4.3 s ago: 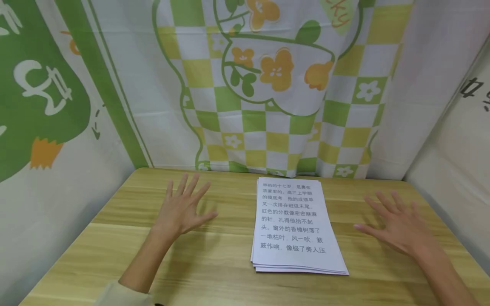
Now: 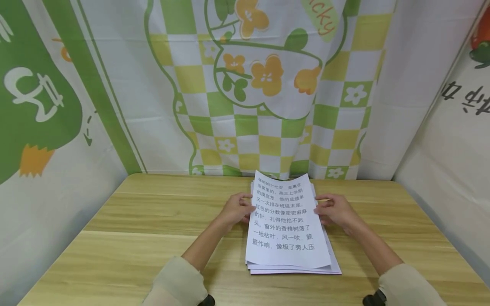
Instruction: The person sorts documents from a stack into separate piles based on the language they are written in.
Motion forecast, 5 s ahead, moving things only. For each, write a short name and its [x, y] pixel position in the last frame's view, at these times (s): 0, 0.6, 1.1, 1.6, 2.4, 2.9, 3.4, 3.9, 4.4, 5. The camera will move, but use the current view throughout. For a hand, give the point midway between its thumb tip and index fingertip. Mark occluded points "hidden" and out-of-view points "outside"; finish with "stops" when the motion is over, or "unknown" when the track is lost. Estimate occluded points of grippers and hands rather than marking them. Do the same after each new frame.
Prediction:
white sheet with Chinese text: [285, 218] [283, 216] [274, 215] [263, 216] [245, 214] [235, 215] [225, 215] [214, 217] [207, 218] [205, 219]
left hand: [247, 201] [244, 201] [234, 201] [223, 202] [206, 201] [197, 200] [187, 201] [177, 202] [171, 203] [168, 204]
right hand: [307, 204] [307, 204] [299, 201] [288, 199] [272, 198] [261, 198] [253, 199] [244, 201] [239, 202] [235, 203]

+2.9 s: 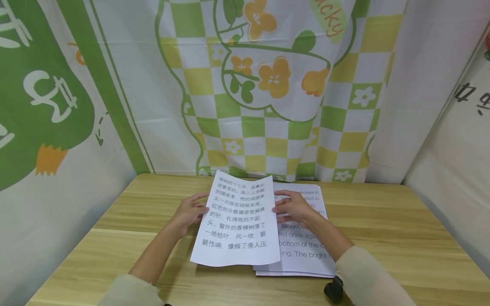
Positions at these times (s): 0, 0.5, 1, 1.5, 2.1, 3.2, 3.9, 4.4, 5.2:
white sheet with Chinese text: [241, 217] [231, 216] [220, 217] [213, 218] stops
left hand: [203, 201] [194, 201] [184, 202] [178, 203] [175, 204] [185, 201] [228, 202] [241, 207] [248, 210]
right hand: [267, 200] [259, 200] [250, 203] [245, 203] [241, 204] [249, 202] [285, 200] [310, 204] [324, 206]

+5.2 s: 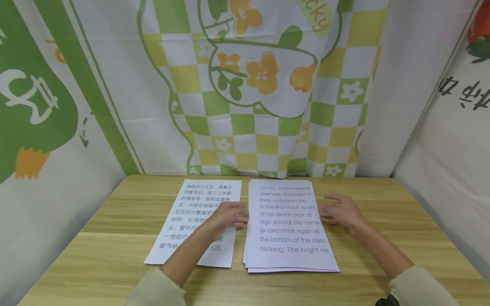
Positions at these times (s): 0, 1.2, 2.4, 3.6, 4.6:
white sheet with English text: [286, 221] [286, 221] [289, 222] [309, 220] [331, 222]
left hand: [240, 208] [239, 205] [245, 203] [263, 199] [282, 204]
right hand: [315, 201] [313, 200] [311, 203] [329, 197] [346, 197]

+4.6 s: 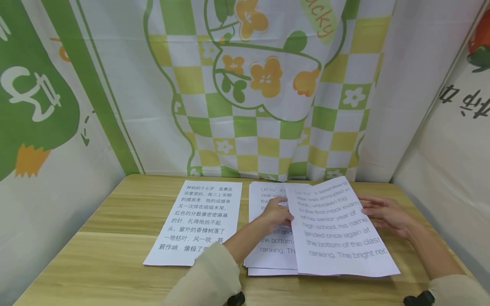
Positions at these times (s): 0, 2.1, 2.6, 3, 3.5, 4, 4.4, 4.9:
white sheet with English text: [331, 226] [366, 226] [365, 229] stops
left hand: [283, 207] [322, 214] [323, 213] [322, 213] [299, 204] [267, 200] [249, 200] [244, 204]
right hand: [347, 202] [380, 208] [387, 209] [385, 210] [355, 200] [323, 206] [317, 209] [315, 210]

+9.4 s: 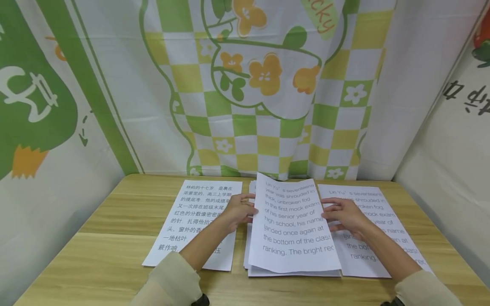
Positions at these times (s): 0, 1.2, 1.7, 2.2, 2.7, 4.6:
white sheet with English text: [289, 222] [313, 223] [326, 226] [335, 225] [348, 229] [371, 230]
left hand: [250, 202] [268, 201] [281, 204] [287, 206] [296, 210] [326, 218]
right hand: [313, 207] [336, 206] [343, 205] [352, 205] [364, 206] [386, 214]

